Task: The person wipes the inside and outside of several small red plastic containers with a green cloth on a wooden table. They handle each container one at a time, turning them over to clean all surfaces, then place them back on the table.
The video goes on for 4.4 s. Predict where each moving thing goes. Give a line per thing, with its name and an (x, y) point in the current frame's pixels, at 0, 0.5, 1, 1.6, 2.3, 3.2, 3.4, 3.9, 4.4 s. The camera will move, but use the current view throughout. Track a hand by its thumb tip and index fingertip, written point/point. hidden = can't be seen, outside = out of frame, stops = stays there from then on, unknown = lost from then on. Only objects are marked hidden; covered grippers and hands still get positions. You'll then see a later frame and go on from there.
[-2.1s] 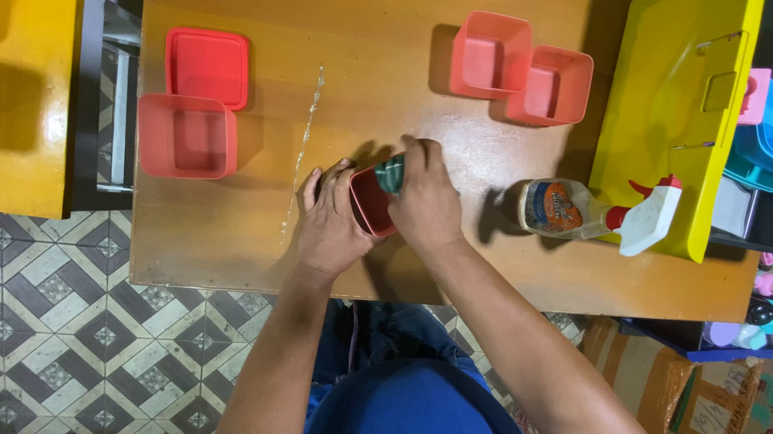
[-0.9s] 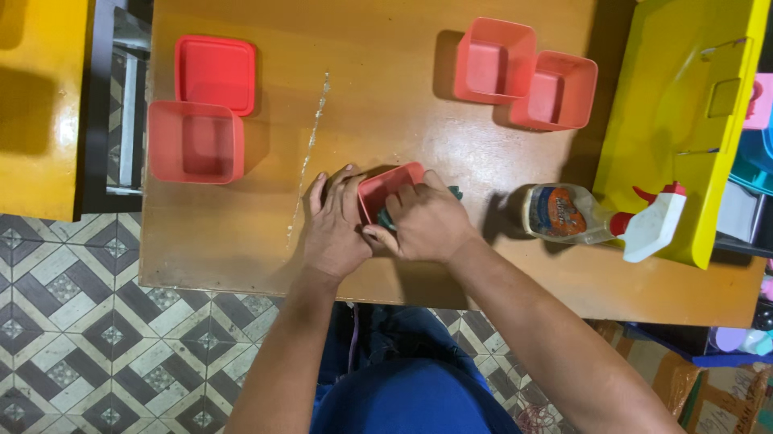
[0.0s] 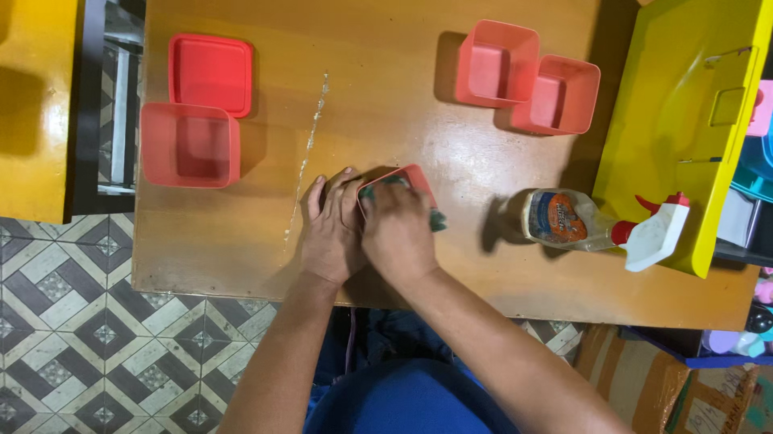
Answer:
small red plastic container: (397, 197) (387, 192) (395, 200) (382, 182) (392, 170) stops
green checked cloth: (393, 193) (396, 246) (462, 211) (495, 211) stops
clear spray bottle with white trigger head: (591, 223) (591, 223) (591, 223) (591, 223) (591, 223) (473, 280) (460, 266) (567, 235) (594, 216)
left hand: (370, 217)/(358, 174) (380, 210)/(352, 163) (392, 200)/(348, 194) (357, 162)/(339, 199) (389, 228)/(344, 177) (389, 214)/(353, 164) (385, 215)/(350, 166) stops
right hand: (369, 201)/(373, 195) (413, 214)/(402, 218) (484, 211)/(493, 200) (388, 207)/(415, 174) (557, 248)/(616, 243) (441, 249)/(435, 236) (427, 231)/(422, 219) (563, 230)/(573, 182) (608, 209)/(629, 180)

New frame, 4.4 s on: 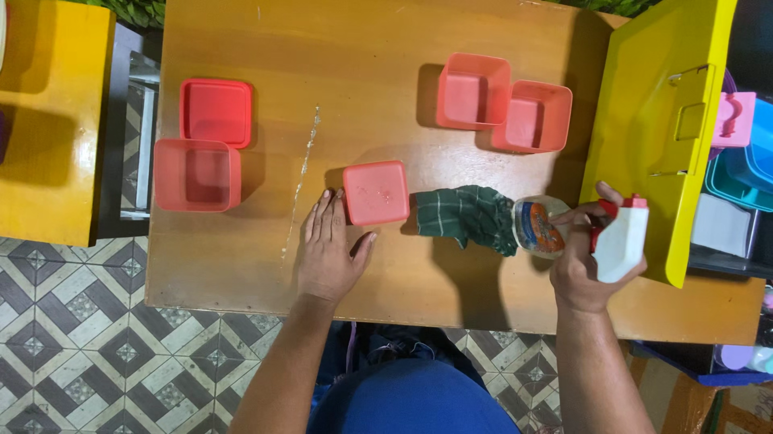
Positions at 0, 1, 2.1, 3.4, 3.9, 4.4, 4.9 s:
green checked cloth: (465, 217) (465, 217) (465, 217) (365, 212) (368, 196) (376, 201) (404, 215)
left hand: (372, 235)/(338, 193) (371, 235)/(339, 193) (373, 239)/(339, 192) (372, 231)/(360, 188) (372, 226)/(345, 177) (384, 227)/(349, 179) (391, 231)/(350, 178)
right hand: (585, 223)/(602, 194) (575, 228)/(599, 201) (432, 243)/(456, 205) (379, 236)/(371, 205) (377, 223)/(368, 190) (396, 230)/(387, 198) (421, 243)/(415, 210)

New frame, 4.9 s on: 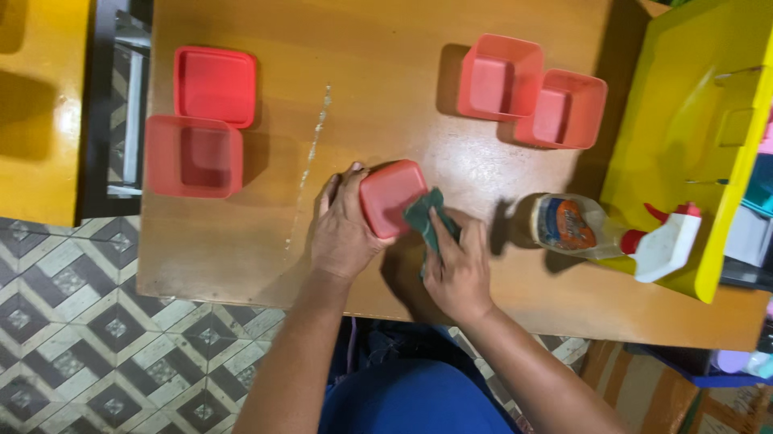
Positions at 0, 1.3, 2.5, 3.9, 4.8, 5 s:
small red plastic container: (394, 199) (386, 199) (390, 198) (389, 201) (374, 207) (367, 205)
green checked cloth: (430, 217) (404, 172) (428, 204) (399, 215) (395, 183) (388, 191)
left hand: (401, 227)/(362, 168) (372, 223)/(356, 174) (402, 226)/(358, 172) (380, 226)/(359, 174) (377, 217)/(357, 174) (368, 220)/(366, 177)
right hand: (435, 243)/(432, 208) (395, 219)/(402, 170) (424, 233)/(430, 192) (408, 242)/(399, 197) (373, 193)/(398, 183) (375, 200)/(392, 174)

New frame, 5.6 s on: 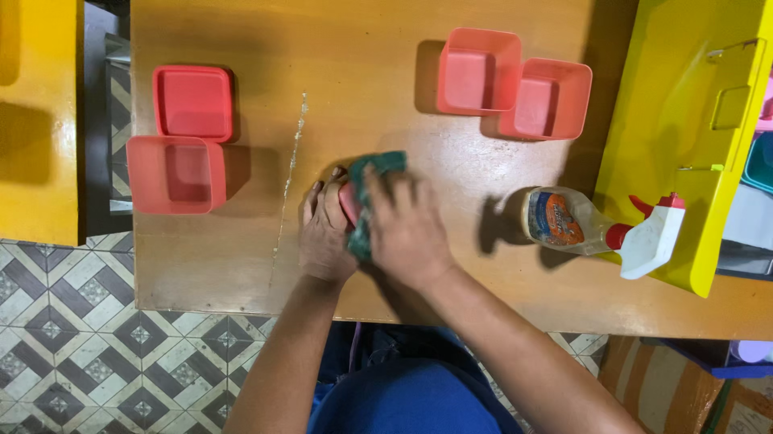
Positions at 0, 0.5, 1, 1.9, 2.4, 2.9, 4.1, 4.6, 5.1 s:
small red plastic container: (359, 203) (364, 202) (367, 200) (372, 191) (375, 186) (396, 186) (377, 207) (393, 194) (387, 205)
green checked cloth: (372, 187) (380, 187) (389, 186) (366, 194) (392, 172) (394, 223) (378, 180) (428, 217) (434, 233)
left hand: (372, 218)/(347, 176) (376, 215)/(346, 175) (378, 219)/(340, 177) (363, 208)/(358, 172) (379, 230)/(355, 171) (364, 210)/(358, 166) (397, 232)/(354, 171) (399, 231)/(355, 173) (386, 263)/(341, 186)
right hand: (370, 218)/(372, 169) (377, 208)/(380, 165) (391, 187)/(403, 152) (367, 210)/(370, 169) (388, 189)/(397, 148) (397, 232)/(397, 195) (390, 156)/(397, 138) (437, 206)/(439, 193) (448, 215)/(454, 192)

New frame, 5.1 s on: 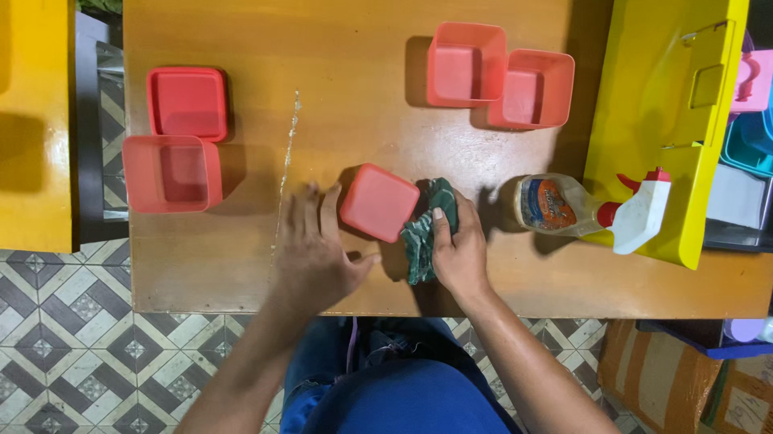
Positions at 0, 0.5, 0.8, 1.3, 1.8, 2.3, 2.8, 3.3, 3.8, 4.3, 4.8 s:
small red plastic container: (379, 203) (376, 210) (368, 217) (374, 225) (371, 218) (369, 220) (364, 211) (367, 209) (369, 210) (371, 210) (378, 219)
green checked cloth: (426, 229) (403, 228) (406, 242) (390, 245) (389, 249) (385, 249) (374, 237) (374, 243) (347, 246) (384, 250) (395, 272)
left hand: (379, 260)/(332, 184) (390, 244)/(363, 174) (386, 253)/(342, 185) (379, 251)/(355, 191) (371, 248)/(355, 192) (377, 244)/(363, 195) (379, 240)/(361, 188) (377, 239)/(361, 193) (371, 238)/(354, 192) (377, 235)/(358, 191) (382, 240)/(365, 192)
right hand: (439, 211)/(444, 188) (412, 217)/(412, 189) (416, 230)/(414, 202) (391, 271)/(382, 227) (388, 284)/(378, 238) (354, 288)/(371, 243) (348, 242)/(366, 228) (353, 258)/(368, 239) (340, 238)/(348, 194) (375, 273)/(375, 236) (395, 292)/(389, 251)

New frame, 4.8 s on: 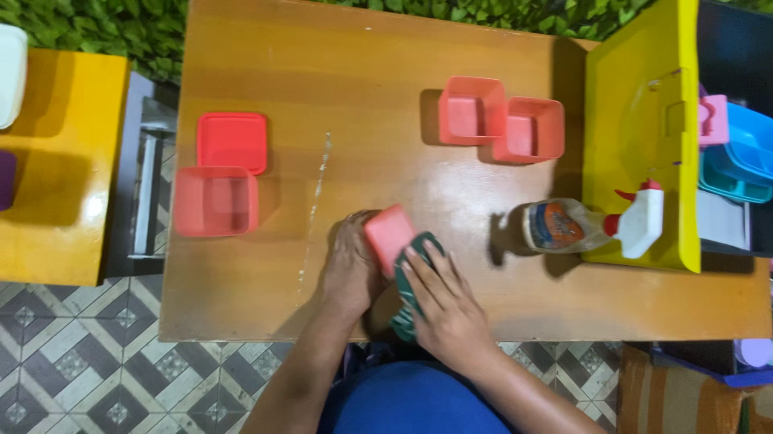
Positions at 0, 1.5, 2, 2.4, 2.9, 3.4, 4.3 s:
small red plastic container: (390, 237) (388, 219) (393, 212) (393, 209) hidden hidden (389, 216)
green checked cloth: (412, 280) (433, 298) (422, 260) (417, 253) (376, 214) (381, 205) (408, 250)
left hand: (394, 259)/(378, 214) (415, 255)/(376, 211) (400, 221)/(356, 197) (395, 254)/(365, 177) (383, 239)/(363, 187) (373, 241)/(363, 197) (382, 245)/(374, 196)
right hand: (412, 300)/(406, 261) (439, 281)/(435, 254) (420, 224)/(408, 227) (414, 216)/(405, 219) (373, 222)/(370, 187) (384, 241)/(379, 194) (415, 279)/(399, 239)

